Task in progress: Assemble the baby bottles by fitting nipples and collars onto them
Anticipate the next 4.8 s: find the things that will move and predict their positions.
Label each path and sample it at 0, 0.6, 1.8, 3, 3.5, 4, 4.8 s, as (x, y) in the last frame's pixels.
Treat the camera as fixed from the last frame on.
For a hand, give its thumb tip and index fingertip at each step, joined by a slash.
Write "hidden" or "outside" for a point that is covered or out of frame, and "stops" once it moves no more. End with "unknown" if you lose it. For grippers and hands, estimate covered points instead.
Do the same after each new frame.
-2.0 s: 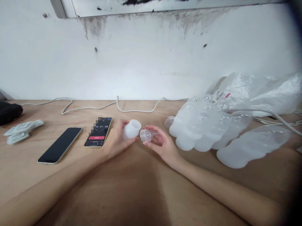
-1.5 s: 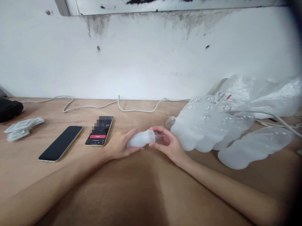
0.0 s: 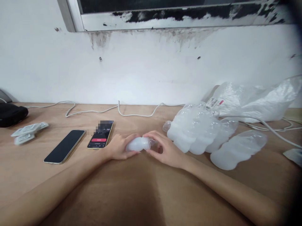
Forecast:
frosted plastic baby bottle: (136, 145) (136, 145) (141, 146) (131, 130) stops
clear nipple with collar: (150, 144) (148, 143) (152, 146) (136, 122) (136, 123) (136, 123) (139, 123)
clear dome bottle cap: (167, 127) (167, 127) (167, 127) hidden hidden (145, 131) (144, 119)
left hand: (138, 152)/(140, 137) (138, 153)/(141, 137) (142, 154)/(144, 139) (136, 135)/(131, 124) (136, 135)/(131, 124) (136, 135)/(130, 124) (138, 137)/(132, 126)
right hand: (148, 150)/(142, 137) (147, 151)/(144, 131) (146, 138)/(149, 148) (149, 128)/(148, 124) (147, 122)/(149, 121) (146, 131)/(141, 129) (142, 119)/(141, 113)

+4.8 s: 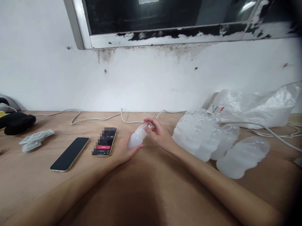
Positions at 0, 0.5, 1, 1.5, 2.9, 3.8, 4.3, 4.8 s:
frosted plastic baby bottle: (136, 139) (136, 140) (138, 141) (138, 143) (137, 141) (142, 147) (169, 145) (168, 144)
left hand: (142, 145)/(136, 133) (142, 145)/(137, 134) (144, 147)/(138, 135) (144, 148)/(139, 136) (142, 146)/(138, 135) (147, 159)/(145, 138) (147, 160)/(149, 142) (146, 160)/(149, 144)
right hand: (146, 127)/(144, 121) (144, 131)/(143, 121) (144, 134)/(144, 125) (144, 137)/(143, 127) (142, 138)/(141, 129) (151, 137)/(148, 129) (170, 134)/(168, 130) (171, 133)/(169, 129)

